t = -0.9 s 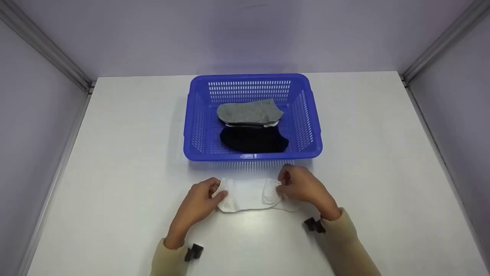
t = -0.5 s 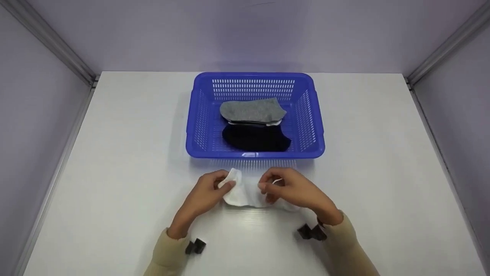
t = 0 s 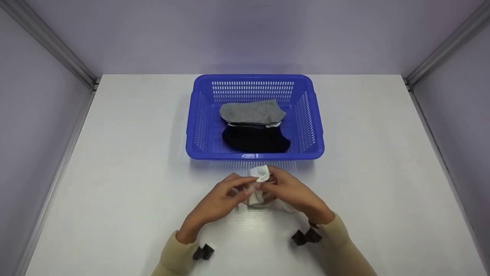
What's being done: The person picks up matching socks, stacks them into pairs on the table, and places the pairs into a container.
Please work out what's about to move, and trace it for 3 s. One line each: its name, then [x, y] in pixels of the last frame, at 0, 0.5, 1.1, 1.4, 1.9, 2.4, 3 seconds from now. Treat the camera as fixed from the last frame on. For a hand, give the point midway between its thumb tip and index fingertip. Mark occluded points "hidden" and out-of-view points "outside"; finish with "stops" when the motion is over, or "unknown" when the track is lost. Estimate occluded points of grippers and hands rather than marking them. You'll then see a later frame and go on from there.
white ankle sock: [258, 186] [255, 190] [264, 186] [267, 188] [271, 194] [269, 195] [269, 191]
white ankle sock: [280, 205] [280, 205] [280, 205] hidden hidden hidden [270, 205]
left hand: [255, 183] [256, 182] [237, 189] [243, 180] [243, 182] [243, 189] [248, 189]
right hand: [253, 180] [266, 179] [285, 175] [293, 178] [296, 187] [296, 184] [288, 182]

